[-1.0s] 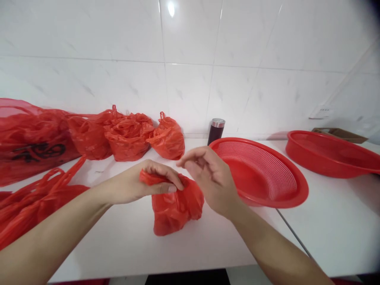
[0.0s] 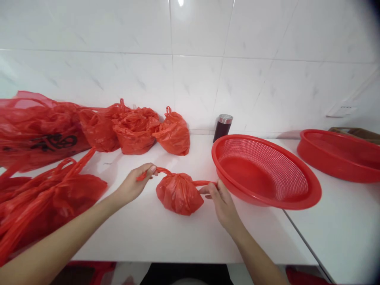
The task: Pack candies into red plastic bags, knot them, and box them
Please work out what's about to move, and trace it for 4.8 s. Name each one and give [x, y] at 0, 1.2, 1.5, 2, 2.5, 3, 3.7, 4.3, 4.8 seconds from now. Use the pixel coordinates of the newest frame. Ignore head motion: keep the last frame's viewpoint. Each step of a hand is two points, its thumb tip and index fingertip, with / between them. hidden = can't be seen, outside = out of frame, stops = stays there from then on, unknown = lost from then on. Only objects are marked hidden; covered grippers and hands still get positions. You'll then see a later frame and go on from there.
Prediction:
small red candy bag: [179, 194] [182, 194] [186, 201] [114, 218] outside outside outside hidden hidden
left hand: [155, 168]/[157, 176] [172, 168]/[169, 165] [176, 163]/[181, 156] [116, 196]/[123, 189] outside outside [66, 283]/[71, 283] unknown
right hand: [209, 186]/[209, 195] [210, 214]/[215, 226] [217, 212]/[222, 227] unknown

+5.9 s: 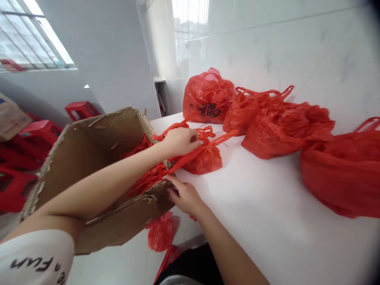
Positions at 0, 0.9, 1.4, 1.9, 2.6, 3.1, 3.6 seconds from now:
knotted red candy bag: [203, 159] [115, 150] [110, 168] [120, 153] hidden hidden hidden
knotted red candy bag: [190, 145] [190, 145] [190, 145] [190, 145] [181, 124] [141, 148] [119, 162]
left hand: [201, 142]/[193, 141] [121, 151]/[123, 151] [117, 157]/[116, 156] [133, 122]/[135, 121] [167, 108]/[171, 114] unknown
right hand: [170, 191]/[163, 177] [170, 192]/[164, 185] [174, 199]/[169, 194] [172, 197]/[168, 191] stops

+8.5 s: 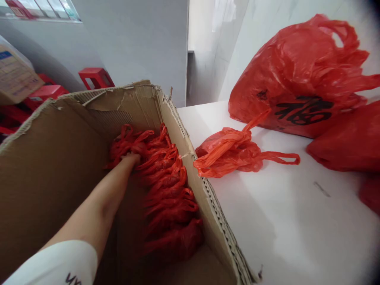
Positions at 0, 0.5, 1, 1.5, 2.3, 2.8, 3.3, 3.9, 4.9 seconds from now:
knotted red candy bag: [223, 143] [223, 143] [223, 143] [240, 140] [115, 135] [123, 155] [129, 170] [129, 170] hidden
knotted red candy bag: [240, 161] [240, 161] [240, 161] [240, 161] [240, 161] [240, 161] [240, 161] [252, 116] hidden
left hand: [147, 155]/[145, 152] [144, 157]/[141, 147] [243, 131]/[242, 114] [241, 131]/[229, 133] [115, 125]/[121, 122] unknown

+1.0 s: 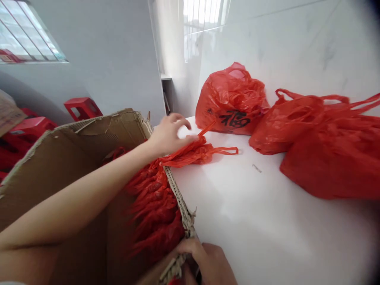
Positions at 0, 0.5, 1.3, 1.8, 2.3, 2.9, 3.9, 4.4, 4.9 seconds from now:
knotted red candy bag: [187, 147] [194, 143] [105, 150] [111, 165] [116, 178] [116, 178] hidden hidden hidden
knotted red candy bag: [197, 156] [197, 156] [197, 156] [197, 156] [197, 156] [190, 127] hidden [121, 184] [114, 186]
left hand: [189, 137]/[189, 126] [189, 137]/[185, 139] [105, 144]/[109, 141] unknown

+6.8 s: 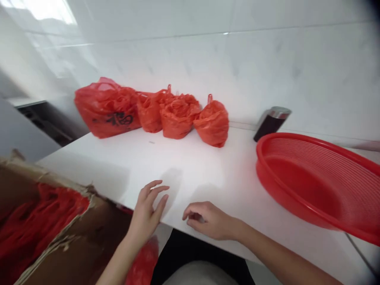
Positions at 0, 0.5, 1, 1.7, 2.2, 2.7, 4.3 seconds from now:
red bag stuffed with empty bags: [213, 123] [213, 123] [213, 123] [218, 131] [202, 143] [191, 144] [210, 122]
bunch of crumpled empty red bags: hidden hidden hidden [218, 128] [230, 138] [241, 134] [239, 134]
left hand: [164, 197]/[169, 189] [205, 154]/[206, 150] [203, 149]/[201, 149] [195, 143]/[189, 139] [196, 143]/[191, 138] [179, 141]/[180, 139] [203, 126]/[196, 125]
right hand: [191, 222]/[184, 222] [204, 203]/[199, 202] [206, 192]/[199, 189] [215, 144]/[219, 133] [228, 140]/[226, 136] [240, 134]/[252, 126] [275, 120]/[272, 117]

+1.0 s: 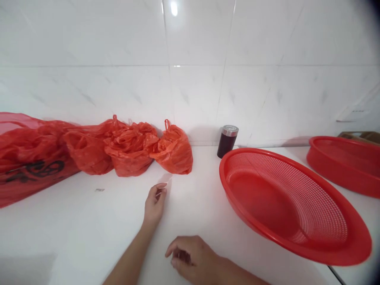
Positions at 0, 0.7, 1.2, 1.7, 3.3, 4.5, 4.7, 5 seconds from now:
red bag stuffed with empty bags: [174, 150] [182, 156] [165, 178] [153, 180] [172, 149] stops
bunch of crumpled empty red bags: hidden [181, 155] [192, 167] [202, 160] [199, 160] [206, 157] stops
empty red plastic bag: hidden hidden hidden hidden [214, 143] [207, 233] [196, 241] [213, 256]
left hand: [166, 188]/[165, 186] [154, 183]/[149, 177] [154, 186]/[150, 177] [134, 186]/[135, 181] [162, 158]/[156, 157] [183, 212]/[180, 205] [152, 203]/[149, 197] [201, 236]/[208, 235]
right hand: [174, 259]/[165, 257] [180, 175]/[182, 161] [189, 175]/[188, 167] [200, 165]/[210, 152] [227, 145]/[224, 140] [203, 234]/[208, 234] [234, 246]/[233, 244] [238, 254]/[231, 253]

